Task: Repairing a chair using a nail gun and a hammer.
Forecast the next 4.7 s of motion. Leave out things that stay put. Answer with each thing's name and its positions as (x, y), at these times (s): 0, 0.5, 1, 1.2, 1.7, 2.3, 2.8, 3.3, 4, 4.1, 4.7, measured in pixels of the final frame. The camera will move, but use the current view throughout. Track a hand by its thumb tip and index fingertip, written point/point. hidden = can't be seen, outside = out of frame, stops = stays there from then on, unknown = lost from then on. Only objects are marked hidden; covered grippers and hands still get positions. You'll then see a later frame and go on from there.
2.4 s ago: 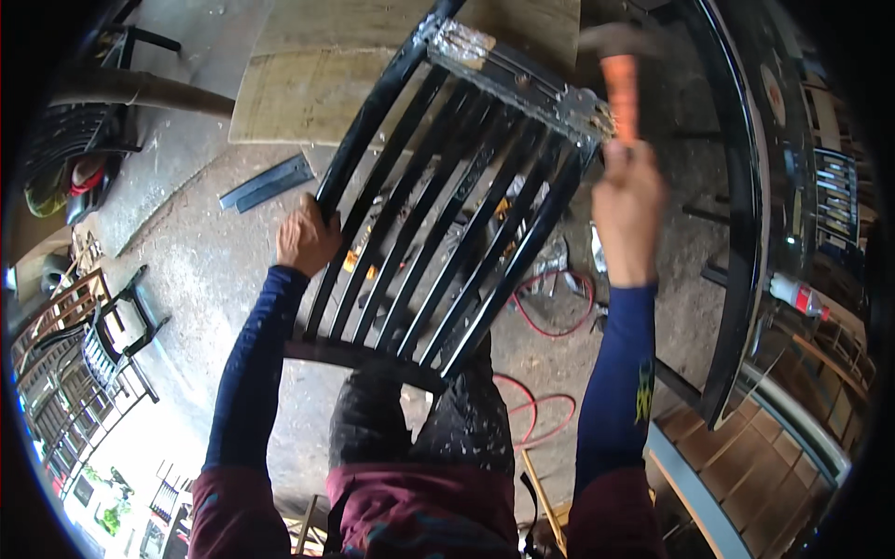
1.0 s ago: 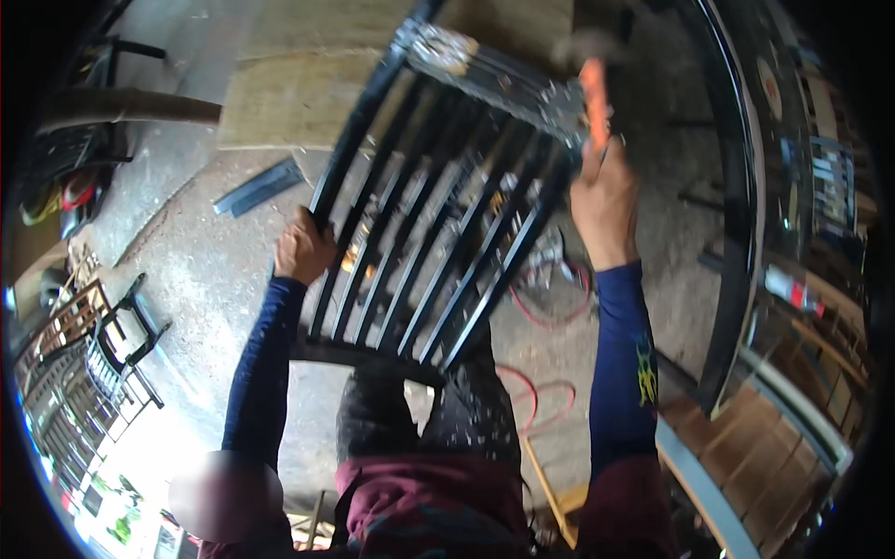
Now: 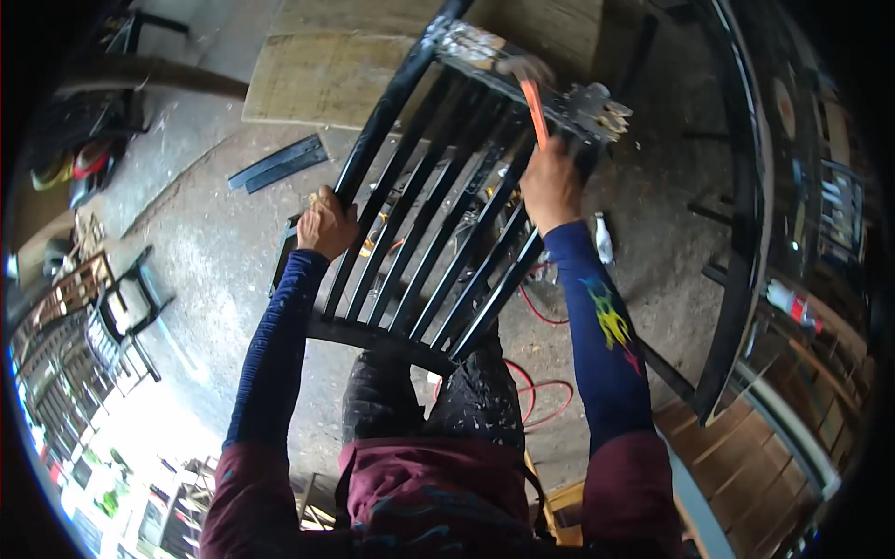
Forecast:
black slatted chair back frame: (450, 198) (434, 200) (437, 193) (447, 185) (448, 157) (210, 439) (269, 449) (354, 381) (357, 381) (357, 384) (362, 397)
orange-handled claw hammer: (536, 112) (592, 95) (600, 43) (550, 11) (542, 13) stops
left hand: (345, 208)/(324, 203) (337, 212)/(318, 207) (340, 215)/(319, 210) (346, 216)/(324, 211) (346, 217)/(325, 208) (225, 382)/(239, 349) (193, 477)/(181, 465) (293, 431)/(281, 422) (290, 437)/(282, 429) stops
right hand: (543, 137)/(552, 143) (592, 145)/(596, 146) (596, 78)/(603, 80) (573, 35)/(577, 33) (357, 213)/(339, 190) (149, 426)/(119, 362) (448, 430)/(466, 383) (446, 359)/(453, 334) (462, 347)/(471, 323) (461, 350)/(470, 325) (471, 375)/(471, 350)

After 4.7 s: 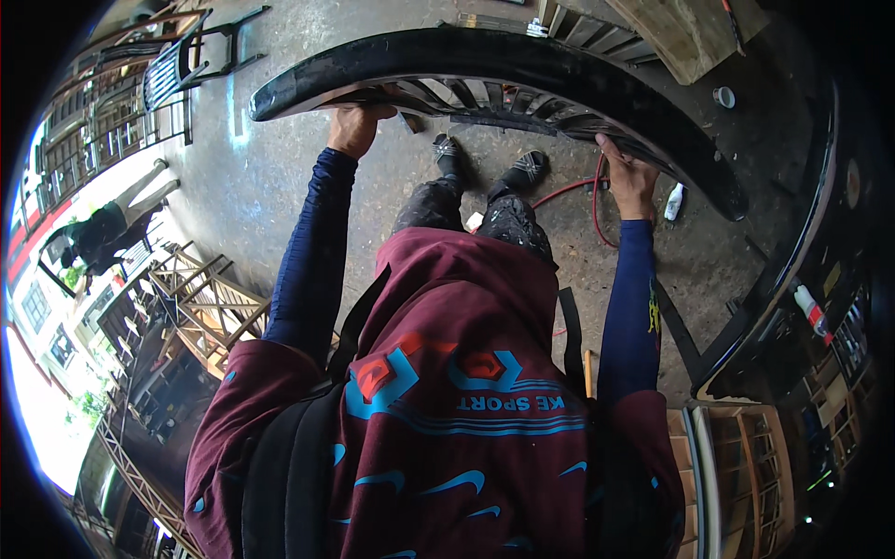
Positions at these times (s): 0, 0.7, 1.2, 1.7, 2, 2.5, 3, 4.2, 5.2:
black slatted chair back frame: (503, 98) (502, 103) (499, 104) (443, 22) (484, 5) outside (580, 29) (590, 37) (586, 59)
orange-handled claw hammer: (731, 17) (731, 17) (731, 17) (731, 17) (731, 17) (731, 17) (731, 17) (687, 51) (731, 59)
left hand: (390, 112)/(390, 93) (393, 116)/(398, 97) (391, 118)/(394, 102) (340, 85)/(333, 68) (374, 89)/(384, 70) (585, 90)/(586, 82) (519, 71)/(523, 65) outside outside
right hand: (601, 137)/(607, 124) (602, 144)/(609, 139) (599, 142)/(610, 135) (575, 69)/(593, 40) outside outside outside (672, 58)/(668, 68) (722, 74)/(718, 85)

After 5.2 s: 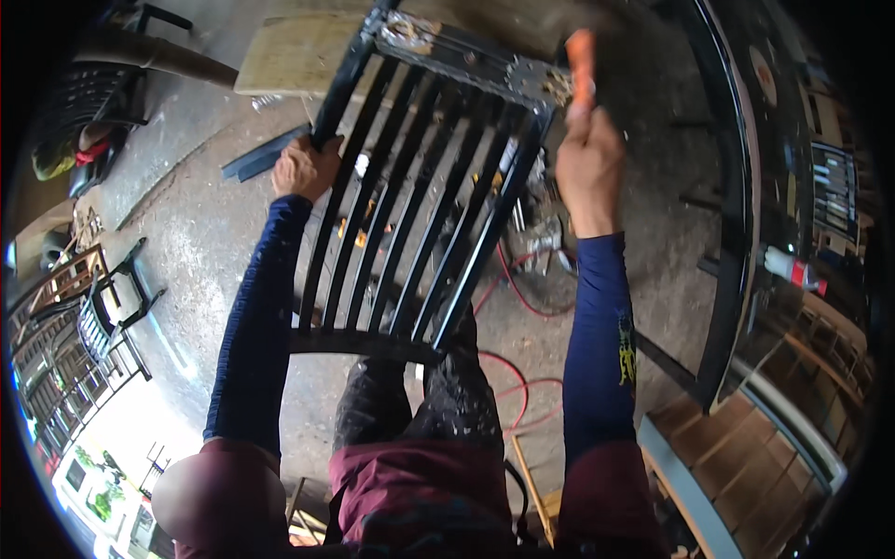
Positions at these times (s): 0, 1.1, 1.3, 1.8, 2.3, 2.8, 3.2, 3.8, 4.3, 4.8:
black slatted chair back frame: (422, 189) (434, 184) (425, 185) (439, 185) (423, 185) (438, 183) (426, 174) (397, 220) (148, 360) (247, 390)
orange-handled claw hammer: (582, 77) (634, 80) (704, 120) (560, 108) (580, 62) outside outside stops
left hand: (343, 141)/(313, 145) (356, 136)/(331, 144) (349, 137)/(323, 147) (360, 125)/(331, 132) (345, 133)/(320, 142) (355, 147)/(333, 158) (337, 147)/(314, 160) (290, 222)/(266, 198) (147, 392)/(158, 347) (172, 455)/(161, 444)
right hand: (580, 111)/(582, 127) (612, 117)/(589, 125) (648, 137)/(622, 124) (558, 134)/(557, 148) (569, 100)/(568, 120) (565, 22)/(574, 30) outside (315, 194)/(308, 182) (118, 443)/(66, 323) (431, 335)/(430, 287)

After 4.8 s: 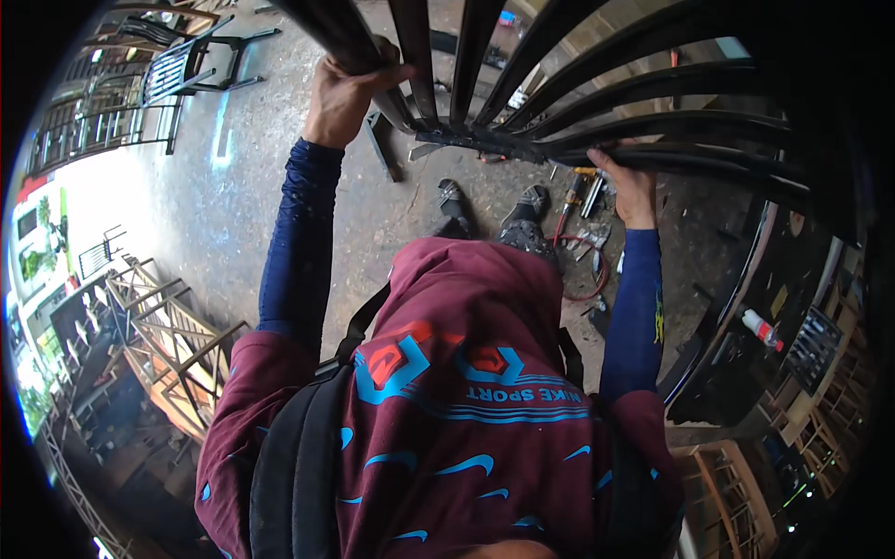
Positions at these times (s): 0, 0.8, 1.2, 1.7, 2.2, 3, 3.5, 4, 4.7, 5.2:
black slatted chair back frame: (510, 91) (500, 135) (501, 140) (499, 139) (499, 146) (499, 156) (498, 141) (510, 141) (593, 30) (559, 29)
left hand: (408, 70)/(396, 63) (425, 147)/(426, 137) (424, 147)/(425, 141) (424, 143)/(426, 138) (421, 155)/(424, 145) (411, 163)/(411, 157) (420, 148)/(420, 138) (426, 152)/(429, 141) outside outside
right hand: (590, 152)/(602, 134) (574, 169)/(581, 161) (577, 170)/(586, 164) (575, 168)/(584, 164) (578, 171)/(581, 165) (584, 186)/(576, 174) (575, 170)/(580, 161) (569, 151)/(590, 144) (700, 71)/(694, 77) (642, 52)/(638, 60)

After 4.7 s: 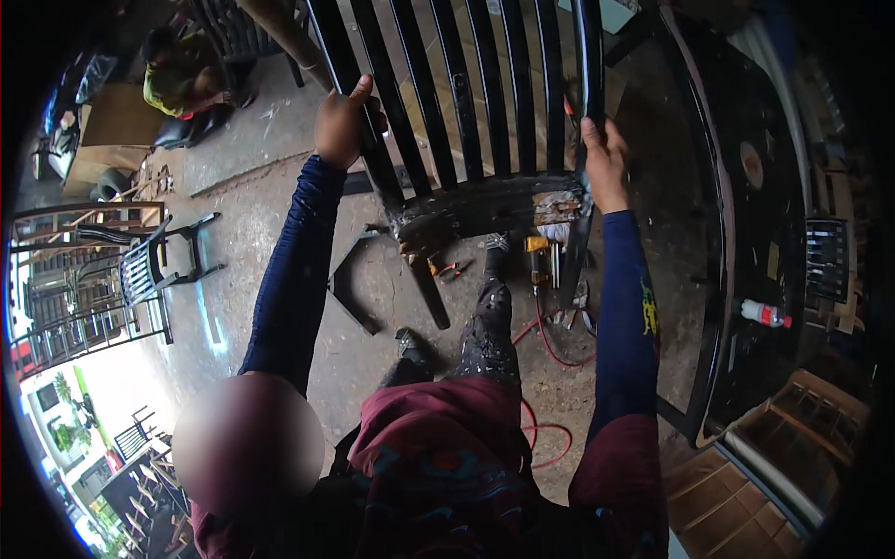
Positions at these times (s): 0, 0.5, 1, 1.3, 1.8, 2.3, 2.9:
black slatted chair back frame: (473, 119) (452, 119) (476, 125) (476, 125) (488, 131) (498, 127) (487, 125)
plywood work board: (503, 84) (503, 84) (520, 117) (511, 107) (500, 101) stops
left hand: (371, 80)/(372, 95) (409, 69)/(406, 79) (388, 128)/(385, 129) (399, 149)/(390, 161) (453, 252)/(442, 248) (449, 251)/(440, 247) (439, 241)/(433, 243)
right hand: (586, 120)/(584, 126) (532, 106)/(534, 114) (600, 187)/(607, 198) (606, 176)/(612, 184) (580, 237)/(596, 225) (562, 261)/(571, 248) (587, 199)/(591, 191)

